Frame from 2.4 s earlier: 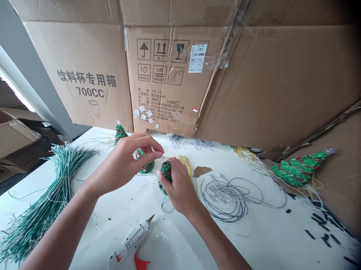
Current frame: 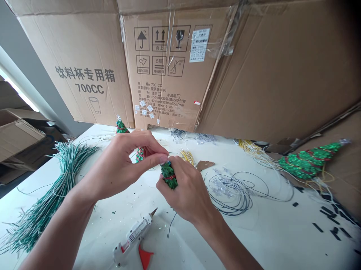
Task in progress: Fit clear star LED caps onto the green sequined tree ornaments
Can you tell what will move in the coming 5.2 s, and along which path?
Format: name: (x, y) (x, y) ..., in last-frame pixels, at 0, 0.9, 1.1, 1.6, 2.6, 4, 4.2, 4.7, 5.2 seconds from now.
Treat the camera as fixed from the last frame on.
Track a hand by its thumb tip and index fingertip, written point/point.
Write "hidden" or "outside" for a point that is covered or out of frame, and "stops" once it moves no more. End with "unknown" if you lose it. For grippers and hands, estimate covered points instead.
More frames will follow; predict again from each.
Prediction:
green sequined tree ornament: (169, 176) (161, 237) (163, 239) (174, 183) (177, 202) (178, 196) (178, 199) (183, 262) outside
left hand: (167, 155)/(166, 160) (168, 167)/(161, 170) (167, 164)/(163, 167) (168, 156)/(159, 163) (170, 184)/(155, 188) (172, 179)/(153, 195) (173, 174)/(152, 194) (171, 200)/(154, 213) (169, 219)/(162, 222)
right hand: (165, 174)/(162, 171) (146, 220)/(148, 214) (147, 221)/(147, 213) (165, 175)/(169, 181) (165, 197)/(164, 194) (176, 190)/(173, 196) (172, 193)/(174, 199) (158, 234)/(164, 230) outside

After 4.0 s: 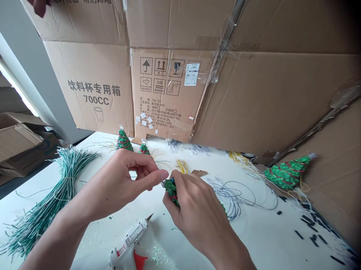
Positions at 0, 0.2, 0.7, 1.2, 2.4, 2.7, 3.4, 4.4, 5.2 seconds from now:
green sequined tree ornament: (173, 193) (173, 195) (175, 237) (166, 251) (178, 201) (172, 202) (174, 227) (168, 183) (158, 174)
left hand: (168, 177)/(154, 190) (169, 173)/(152, 189) (168, 190)/(155, 201) (166, 197)/(161, 205) (172, 181)/(164, 197) (167, 181)/(163, 191) (175, 175)/(165, 184) (166, 144)/(164, 156) (163, 154)/(161, 161)
right hand: (171, 190)/(169, 194) (168, 193)/(169, 197) (156, 223)/(161, 220) outside/(157, 257) (177, 191)/(175, 198) (165, 194)/(165, 198) (159, 197)/(162, 204) (168, 163)/(171, 167) (159, 161)/(164, 162)

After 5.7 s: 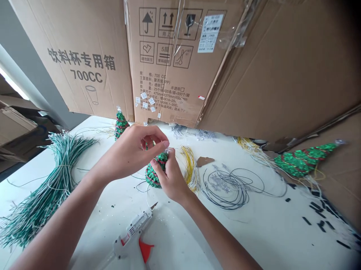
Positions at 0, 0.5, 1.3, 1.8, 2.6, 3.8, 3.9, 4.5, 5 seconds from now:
green sequined tree ornament: (156, 170) (162, 170) (167, 170) (167, 171) (167, 170) (165, 170) (164, 170) (158, 169) (155, 167)
clear star LED cap with wire: hidden hidden (299, 133) (301, 135) (304, 143) hidden hidden hidden hidden
left hand: (169, 144)/(168, 149) (169, 143)/(164, 144) (170, 142)/(162, 142) (170, 143)/(163, 142) (170, 144)/(163, 144) (168, 143)/(162, 144) (168, 142)/(163, 144) (163, 145)/(162, 149) (163, 147)/(160, 152)
right hand: (152, 159)/(158, 156) (220, 161)/(221, 159) (293, 140)/(286, 143) (301, 144)/(294, 149) (310, 152)/(301, 153) (225, 148)/(224, 147) (218, 152)/(219, 152) (177, 144)/(177, 141) (164, 149)/(166, 156)

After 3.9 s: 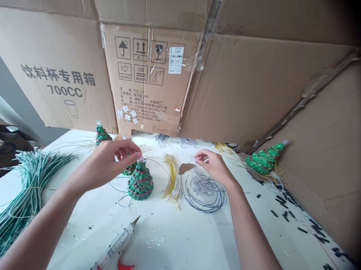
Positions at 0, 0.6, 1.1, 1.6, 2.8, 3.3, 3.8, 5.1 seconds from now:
green sequined tree ornament: (140, 181) (134, 181) (132, 179) (132, 179) (134, 180) (136, 179) (139, 179) (162, 166)
left hand: (142, 154)/(139, 156) (138, 157)/(139, 161) (139, 159)/(136, 164) (136, 159)/(137, 165) (139, 158)/(137, 163) (145, 149)/(139, 157) (148, 155)/(138, 165) (142, 156)/(131, 173)
right hand: (194, 158)/(194, 158) (150, 155)/(151, 152) (140, 160)/(142, 167) (142, 160)/(145, 168) (142, 159)/(144, 168) (142, 168)/(143, 155) (134, 174)/(135, 175) (150, 159)/(148, 157)

